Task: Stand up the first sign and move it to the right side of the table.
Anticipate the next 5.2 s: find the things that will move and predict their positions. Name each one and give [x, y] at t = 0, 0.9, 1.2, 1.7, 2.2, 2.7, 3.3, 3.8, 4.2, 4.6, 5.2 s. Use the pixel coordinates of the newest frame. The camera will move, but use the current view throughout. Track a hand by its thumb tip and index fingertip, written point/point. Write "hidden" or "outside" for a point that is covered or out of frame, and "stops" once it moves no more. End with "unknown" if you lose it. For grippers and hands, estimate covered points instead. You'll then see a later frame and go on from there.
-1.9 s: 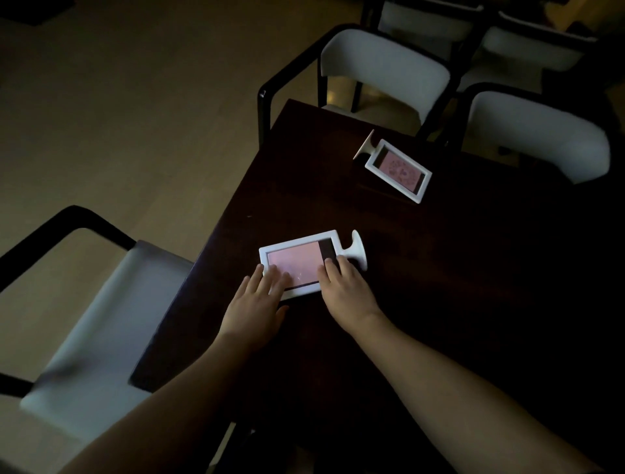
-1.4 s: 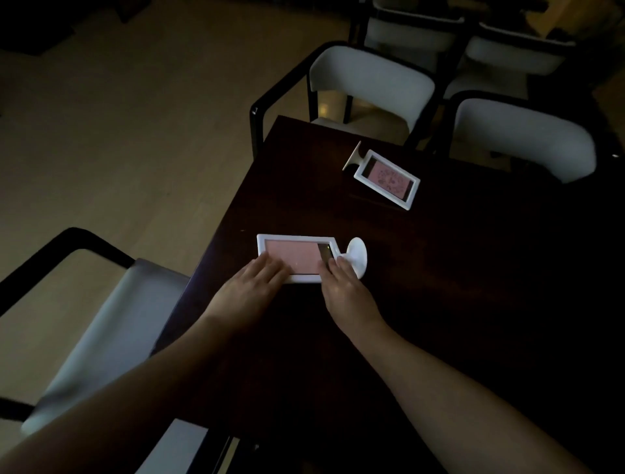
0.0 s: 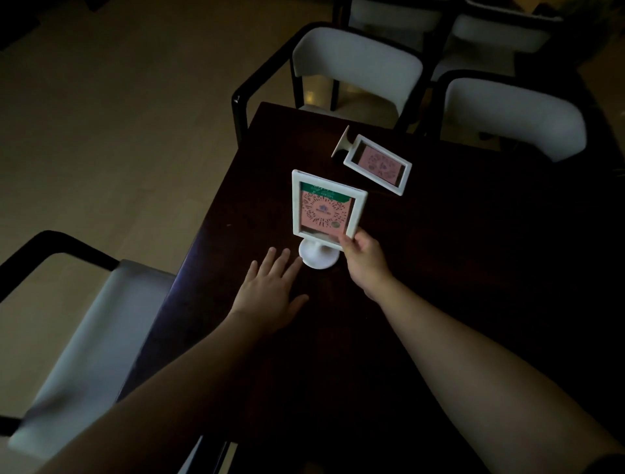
white sign stand with pink and green card: [325, 215] [325, 216] [325, 217] [333, 217] [383, 234] [456, 263] [548, 301] [619, 321] outside outside outside
left hand: [307, 294]/[298, 253] [315, 281]/[301, 243] [306, 279]/[304, 246] [308, 279]/[312, 246] [347, 294]/[354, 259] [423, 324]/[428, 287] [515, 359]/[523, 326] [562, 362]/[576, 334] [608, 363]/[623, 334] outside outside
right hand: [339, 236]/[334, 231] [336, 272]/[348, 247] [316, 275]/[324, 251] [316, 279]/[325, 256] [354, 299]/[366, 269] [426, 328]/[438, 298] [523, 373]/[529, 338] [570, 381]/[585, 349] [620, 380]/outside outside outside

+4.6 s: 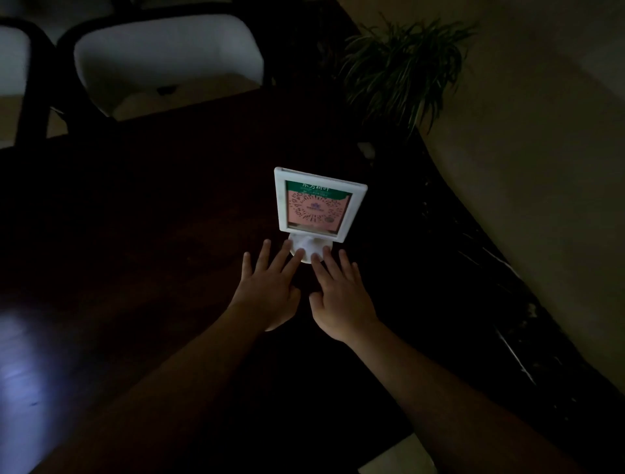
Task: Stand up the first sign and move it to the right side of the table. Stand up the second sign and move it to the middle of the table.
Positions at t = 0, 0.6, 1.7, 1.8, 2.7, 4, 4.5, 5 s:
white sign stand with pink and green card: [316, 210] [353, 179] [367, 180] stops
left hand: [298, 284]/[301, 245] [334, 250]/[336, 215] [281, 254]/[264, 213] [261, 256]/[240, 215] outside outside outside outside
right hand: [314, 290]/[316, 252] [348, 255]/[349, 222] [303, 254]/[309, 214] [288, 257]/[292, 213] outside outside outside outside

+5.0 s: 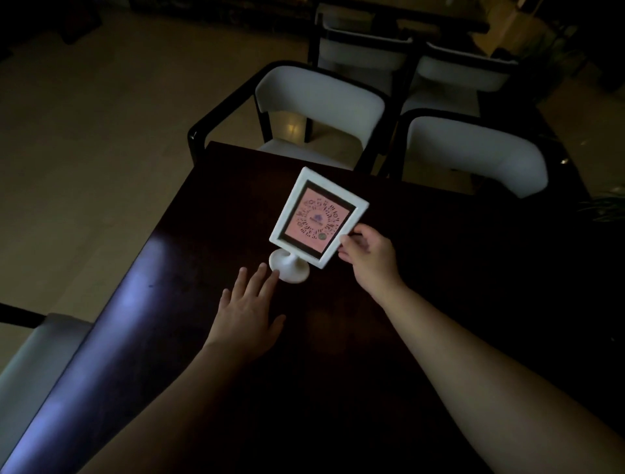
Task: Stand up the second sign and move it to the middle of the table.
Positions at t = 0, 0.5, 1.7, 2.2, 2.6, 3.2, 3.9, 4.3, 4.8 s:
white sign stand with pink card: [314, 221] [302, 252] [306, 252] [330, 262] [383, 286] [480, 319] [546, 340] [569, 345] [591, 341]
left hand: [284, 315]/[273, 266] [302, 330]/[288, 287] [291, 325]/[294, 285] [315, 337]/[317, 295] [375, 365]/[374, 320] [482, 403]/[473, 355] [556, 427]/[541, 375] [564, 427]/[555, 378] [588, 420]/[578, 372]
right hand: [343, 239]/[344, 229] [337, 254]/[335, 240] [306, 328]/[306, 293] [327, 340]/[328, 303] [384, 367]/[384, 328] [485, 403]/[481, 361] [562, 429]/[552, 383] [576, 428]/[563, 384] [597, 420]/[583, 378]

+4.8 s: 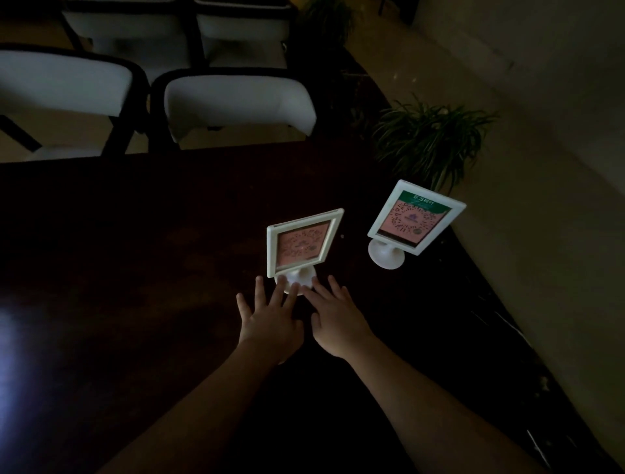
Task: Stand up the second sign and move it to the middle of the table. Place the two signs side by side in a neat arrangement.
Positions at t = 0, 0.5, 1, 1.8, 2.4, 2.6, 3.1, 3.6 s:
white sign stand with pink and green card: [410, 221] [410, 221] [410, 221] [410, 221] [409, 222] [407, 221] [399, 222] [397, 223]
white sign stand with pink card: [302, 247] [324, 236] [336, 231] [364, 227] [364, 227] [362, 229] [358, 231] [357, 232]
left hand: [302, 317]/[295, 279] [333, 302]/[322, 267] [347, 296]/[336, 262] [335, 210]/[308, 176] [356, 206]/[362, 190] [350, 204]/[359, 194] [347, 199]/[354, 194] [345, 202]/[353, 195]
right hand: [314, 312]/[301, 282] [342, 300]/[330, 270] [356, 296]/[343, 265] [427, 192]/[422, 159] [427, 193]/[416, 189] [426, 191]/[413, 188] [419, 194]/[408, 194] [416, 195]/[404, 194]

